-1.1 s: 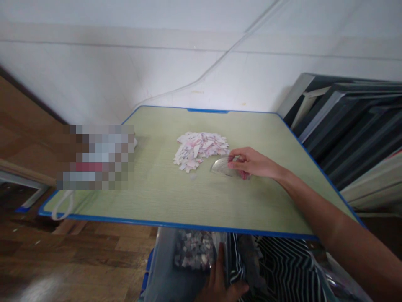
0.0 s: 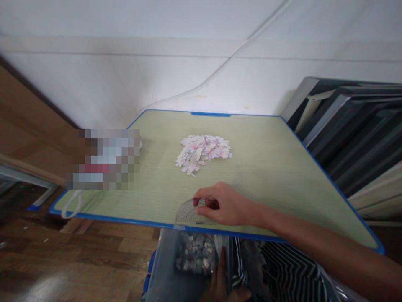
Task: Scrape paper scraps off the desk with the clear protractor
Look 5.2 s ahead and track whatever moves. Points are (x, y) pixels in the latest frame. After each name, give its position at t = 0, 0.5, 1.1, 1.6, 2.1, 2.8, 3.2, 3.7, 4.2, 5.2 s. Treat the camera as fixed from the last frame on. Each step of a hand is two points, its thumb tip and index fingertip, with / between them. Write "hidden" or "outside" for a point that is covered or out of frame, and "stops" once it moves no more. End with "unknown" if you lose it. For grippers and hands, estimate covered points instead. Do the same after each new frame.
clear plastic protractor: (192, 214) (195, 214) (204, 182) (214, 167) (210, 175) (209, 170) (209, 174) (208, 179) (205, 192) (201, 191)
left hand: (244, 301)/(236, 260) (244, 298)/(240, 280) (242, 298)/(234, 257) (242, 299)/(227, 250) outside/(234, 256) outside/(232, 254) (246, 300)/(236, 257) outside/(228, 251) outside/(229, 251) outside/(237, 260)
right hand: (198, 212)/(194, 211) (201, 212)/(198, 211) (208, 179)/(204, 182) (217, 164)/(216, 167) (214, 170)/(215, 174) (214, 168)/(213, 171) (209, 171)/(209, 174) (211, 177)/(214, 181) (207, 187)/(210, 190) (205, 187)/(206, 191)

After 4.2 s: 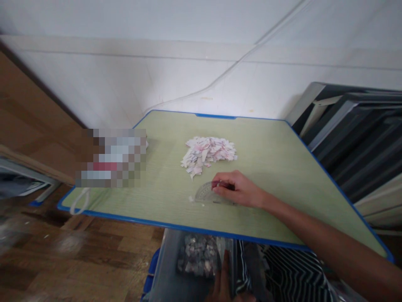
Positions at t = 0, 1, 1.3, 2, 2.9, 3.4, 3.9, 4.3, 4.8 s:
clear plastic protractor: (210, 194) (207, 192) (207, 192) (211, 189) (230, 191) (236, 189) (239, 174) stops
small white paper scrap: (192, 199) (192, 199) (192, 199) (194, 193) (215, 200) (223, 200) (226, 181) stops
left hand: outside/(231, 254) outside/(239, 263) outside/(230, 254) outside/(248, 278) outside/(238, 263) outside/(237, 263) outside/(247, 299) outside/(245, 279) outside/(249, 290)
right hand: (213, 189)/(215, 191) (211, 189)/(211, 192) (210, 189)/(211, 192) (215, 183)/(215, 188) (231, 185)/(238, 192) (236, 182)/(241, 189) (240, 169)/(240, 176) (240, 168)/(240, 175) (241, 171)/(242, 178)

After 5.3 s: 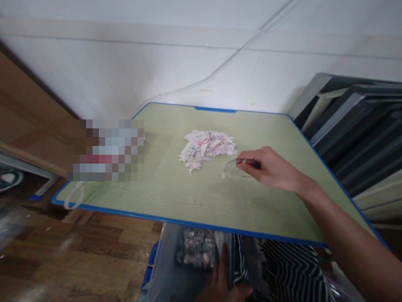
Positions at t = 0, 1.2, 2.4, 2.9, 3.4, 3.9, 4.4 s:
clear plastic protractor: (237, 169) (274, 212) (205, 181) (203, 198) (198, 195) (191, 211) (198, 193)
small white paper scrap: (224, 176) (272, 236) hidden hidden hidden hidden hidden
left hand: outside/(246, 284) outside/(238, 266) (238, 298)/(235, 257) (242, 297)/(244, 280) (237, 301)/(242, 281) (236, 297)/(242, 275) (246, 297)/(227, 251)
right hand: (240, 164)/(241, 171) (270, 203)/(275, 213) (209, 180)/(213, 186) (206, 193)/(211, 196) (203, 192)/(206, 196) (197, 210)/(200, 214) (201, 191)/(205, 195)

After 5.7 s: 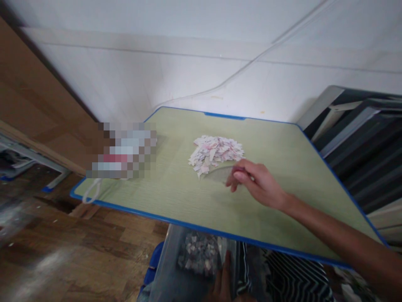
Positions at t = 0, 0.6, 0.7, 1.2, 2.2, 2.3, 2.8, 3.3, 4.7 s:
clear plastic protractor: (219, 175) (230, 157) (228, 160) (227, 162) (229, 176) (237, 183) (224, 173) (226, 173) (278, 216)
red and white paper scrap: hidden hidden hidden (213, 176) (219, 190) (231, 200) (251, 214) (251, 214) (291, 250)
small white paper scrap: hidden hidden hidden (215, 181) (215, 181) (215, 181) (215, 181) (214, 182) (283, 242)
right hand: (230, 173)/(230, 183) (229, 162)/(227, 151) (229, 165)/(225, 153) (229, 168)/(222, 156) (231, 180)/(224, 170) (241, 186)/(230, 177) (228, 177)/(221, 163) (231, 176)/(224, 165) (286, 220)/(258, 210)

